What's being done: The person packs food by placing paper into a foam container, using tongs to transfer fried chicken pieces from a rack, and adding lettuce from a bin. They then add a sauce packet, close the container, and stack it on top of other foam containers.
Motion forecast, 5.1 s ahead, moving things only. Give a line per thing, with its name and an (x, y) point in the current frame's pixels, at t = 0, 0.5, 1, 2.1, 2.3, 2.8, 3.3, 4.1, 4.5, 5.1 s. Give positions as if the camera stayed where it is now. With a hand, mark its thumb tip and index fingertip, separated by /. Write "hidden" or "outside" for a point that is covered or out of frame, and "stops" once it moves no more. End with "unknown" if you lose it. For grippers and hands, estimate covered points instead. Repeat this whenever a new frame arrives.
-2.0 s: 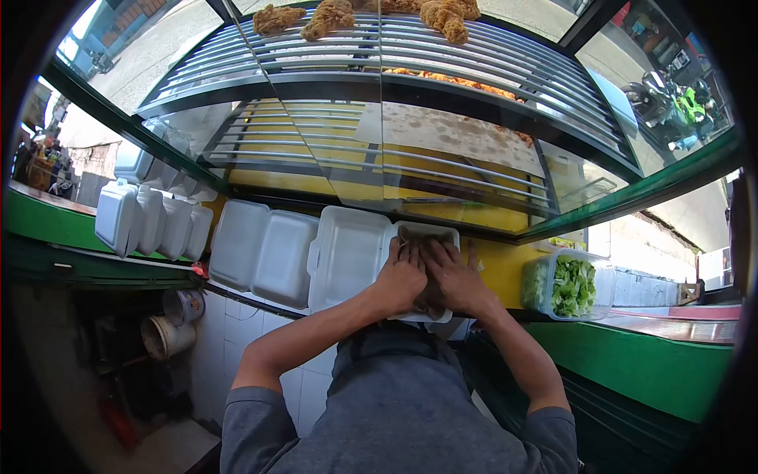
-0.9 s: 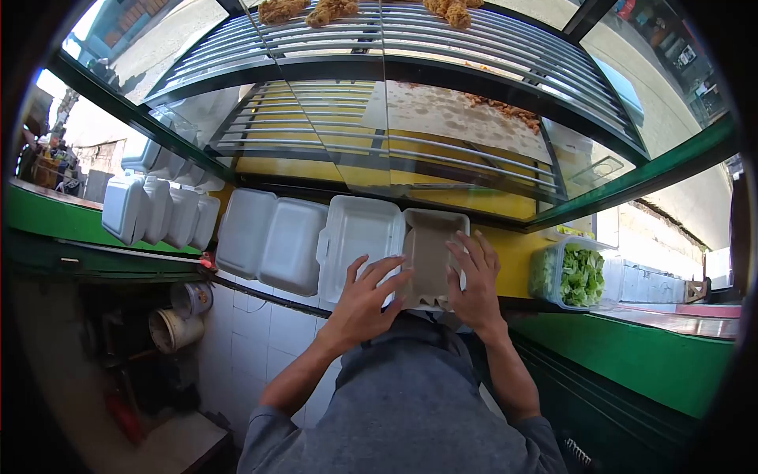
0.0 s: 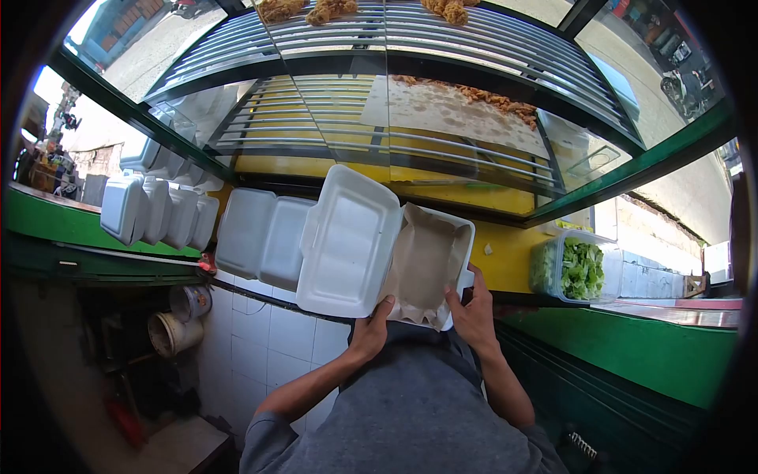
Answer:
white foam clamshell container: (388, 255) (388, 250) (386, 250) (329, 262) (325, 261) (316, 258) (333, 259) (308, 262) (258, 252) (277, 237)
brown paper liner: (426, 264) (422, 254) (414, 270) (370, 267) (365, 265) (359, 264) (375, 270) (350, 267) (298, 248) (319, 240)
metal tongs with green handle: hidden (456, 194) (456, 194) (456, 194) (456, 194) (449, 182) (439, 184) (420, 240) (401, 234) (497, 241)
sliding glass door panel: (497, 107) (497, 107) (497, 107) (324, 90) (304, 91) (271, 86) stops
left hand: (388, 298)/(393, 297) (394, 296)/(395, 293) (391, 286)/(386, 278) (339, 298)/(340, 293) (335, 297)/(340, 293) (327, 295)/(333, 292) (339, 298)/(345, 296) (321, 295)/(326, 289) (281, 284)/(279, 270) (287, 270)/(291, 261)
right hand: (448, 289)/(460, 266) (410, 277)/(412, 248) (412, 260)/(416, 225) (410, 195)/(452, 129) (385, 195)/(391, 127) (436, 187)/(455, 161) (438, 193)/(464, 176) (418, 253)/(413, 255) (398, 253)/(396, 246) (508, 300)/(522, 268)

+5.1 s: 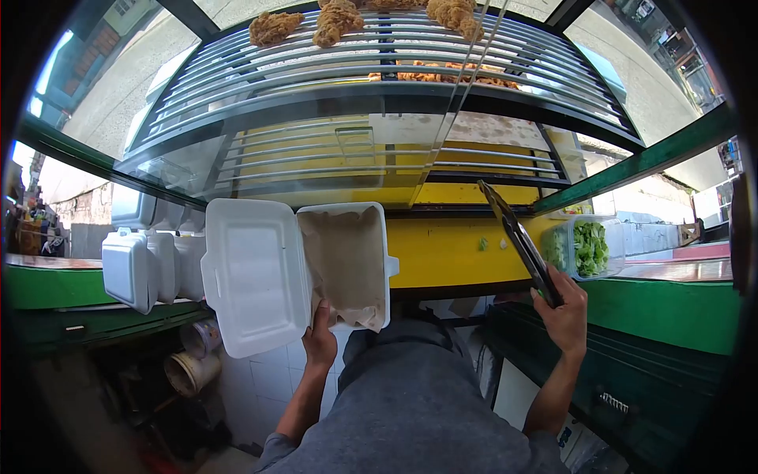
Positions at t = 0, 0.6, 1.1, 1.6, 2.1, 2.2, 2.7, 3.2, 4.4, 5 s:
white foam clamshell container: (301, 270) (330, 265) (369, 261) (376, 261) (379, 261) (379, 262) (380, 263) (379, 261) (385, 260) (378, 258)
brown paper liner: (346, 265) (376, 270) (412, 263) (418, 266) (420, 263) (419, 264) (422, 267) (421, 264) (427, 256) (421, 256)
metal tongs with green handle: (519, 241) (440, 115) (510, 156) (476, 119) (509, 149) (487, 129) (511, 162) (522, 167) (523, 228) (487, 262)
small fried chicken strip: hidden hidden hidden hidden hidden hidden (450, 131) (422, 278) (431, 262) (424, 265)
left hand: (323, 303)/(322, 291) (344, 305)/(341, 293) (390, 304)/(385, 295) (390, 306)/(389, 298) (402, 306)/(401, 302) (400, 308)/(401, 305) (395, 311)/(399, 307) (396, 309)/(400, 307) (414, 306)/(415, 308) (401, 306)/(407, 305)
right hand: (538, 294)/(546, 264) (457, 123)/(463, 115) (542, 193)/(546, 167) (501, 132)/(498, 128) (541, 190)/(546, 157) (521, 152)/(519, 127) (556, 202)/(551, 167) (561, 225)/(570, 185) (570, 271)/(566, 236) (539, 283)/(527, 256)

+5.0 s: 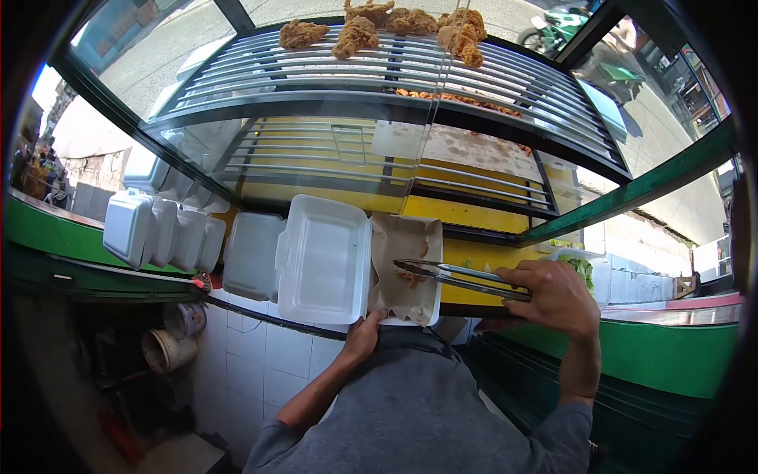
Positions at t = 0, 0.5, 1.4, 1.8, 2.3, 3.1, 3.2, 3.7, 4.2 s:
metal tongs with green handle: (464, 277) (476, 234) (464, 225) (475, 272) (503, 164) (489, 282) (490, 274) (509, 153) (506, 150)
small fried chicken strip: (406, 277) (394, 291) (400, 292) (405, 290) (401, 292) (407, 287) (407, 288) hidden hidden
small fried chicken strip: hidden hidden (430, 202) (412, 253) (404, 260) (403, 252) (397, 261) hidden hidden
right hand: (511, 301)/(502, 274) (492, 266)/(503, 233) (478, 249)/(485, 225) (512, 309)/(514, 280) (528, 195)/(531, 175) (526, 328)/(536, 285) (530, 324)/(542, 279) (530, 170)/(529, 164) (529, 164)/(528, 164)

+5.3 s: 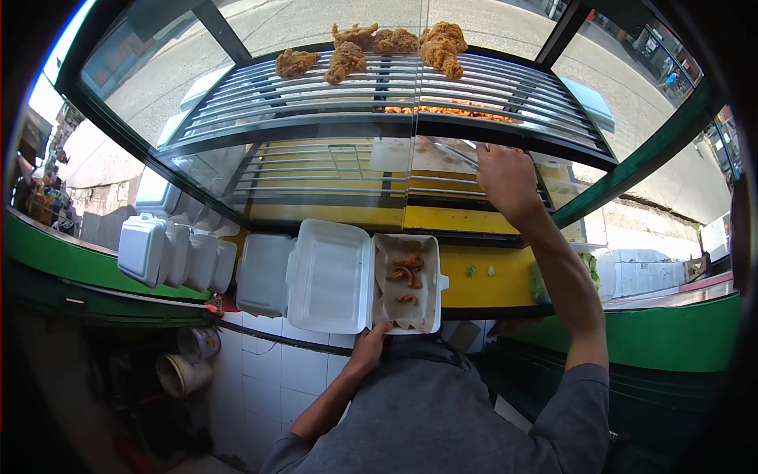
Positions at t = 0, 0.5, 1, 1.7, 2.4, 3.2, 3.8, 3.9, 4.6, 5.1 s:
metal tongs with green handle: (462, 155) (471, 150) (467, 156) (487, 185) (487, 164) (493, 254) (482, 151) (487, 156) (483, 270) (507, 153)
right hand: (487, 169)/(488, 152) (492, 155)/(490, 145) (501, 176)/(498, 151) (523, 227)/(528, 187) (519, 194)/(518, 164) (538, 280)/(534, 245) (499, 156)/(500, 152) (506, 169)/(509, 158) (534, 300)/(532, 261) (517, 164)/(518, 162)

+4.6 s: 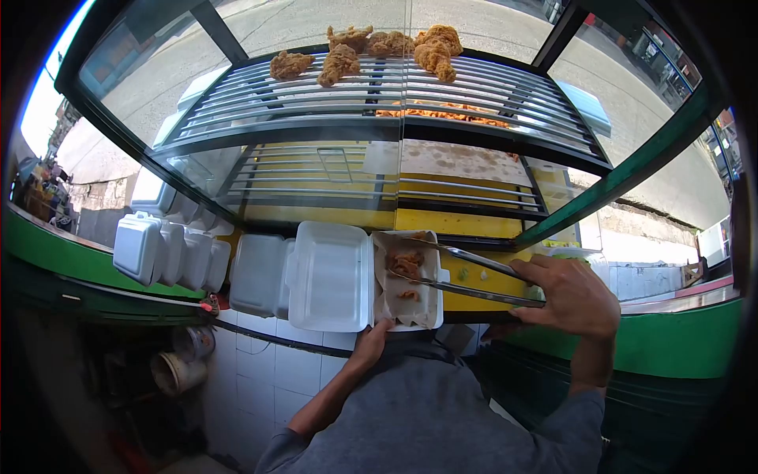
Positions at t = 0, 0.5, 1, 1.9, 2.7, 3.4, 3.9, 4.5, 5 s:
metal tongs with green handle: (474, 274) (502, 156) (507, 209) (506, 162) (511, 206) (517, 201) (488, 249) (522, 163) (494, 282)
small fried chicken pieces: hidden hidden (458, 165) (403, 270) hidden hidden hidden hidden hidden
small fried chicken pieces: hidden hidden hidden hidden hidden (481, 174) (413, 262) (409, 262) hidden
small fried chicken pieces: hidden hidden hidden hidden hidden hidden hidden (507, 155) (416, 249)
right hand: (524, 304)/(523, 265) (511, 168)/(513, 166) (534, 249)/(542, 231) (527, 184)/(526, 185) (545, 266)/(557, 234) (553, 236)/(554, 222) (533, 297)/(545, 268) (543, 189)/(541, 185) (529, 325)/(538, 286)

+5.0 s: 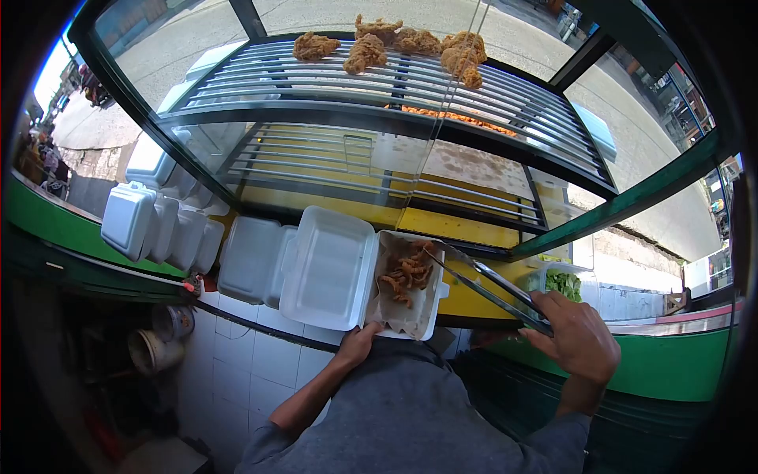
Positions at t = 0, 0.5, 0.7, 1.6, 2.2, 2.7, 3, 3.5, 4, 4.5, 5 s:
white foam clamshell container: (368, 276) (369, 278) (369, 278) (343, 297) (313, 284) (326, 279) (334, 280) (366, 288) (419, 307) (456, 310) (463, 308)
brown paper liner: (405, 288) (406, 291) (407, 290) (382, 311) (349, 298) (363, 297) (369, 303) (398, 313) (444, 333) (477, 338) (485, 334)
metal tongs with green handle: (497, 290) (468, 311) (455, 328) (262, 231) (277, 195) (482, 208) (507, 228) (572, 310) (603, 315) (602, 303) (591, 338)
sliding glass door panel: (302, 124) (302, 124) (302, 124) (306, 121) (362, 127) (472, 140) (506, 156) (494, 152) stops
small fried chicken strip: (402, 300) hidden hidden (380, 306) (348, 301) (361, 304) (366, 308) (394, 318) (441, 337) (474, 339) hidden
small fried chicken pieces: (423, 250) (410, 271) (407, 274) hidden hidden hidden hidden hidden hidden hidden hidden
green lettuce leaves: hidden hidden hidden hidden hidden hidden hidden hidden (566, 292) (565, 288) (518, 344)
left hand: (377, 325)/(380, 333) (379, 329)/(380, 337) (377, 328)/(376, 341) (352, 338)/(356, 342) (321, 332)/(327, 338) (329, 329)/(335, 332) (332, 332)/(337, 332) (361, 341)/(362, 342) (413, 358)/(409, 357) (447, 361)/(440, 358) (456, 357)/(451, 358)
right hand: (528, 335)/(538, 298) (509, 345)/(509, 317) (494, 351)/(490, 324) (346, 231)/(320, 204) (364, 206)/(356, 172) (509, 225)/(531, 198) (534, 231)/(558, 210) (589, 356)/(602, 325) (608, 340)/(622, 317) (612, 321)/(620, 307) (610, 361)/(615, 337)

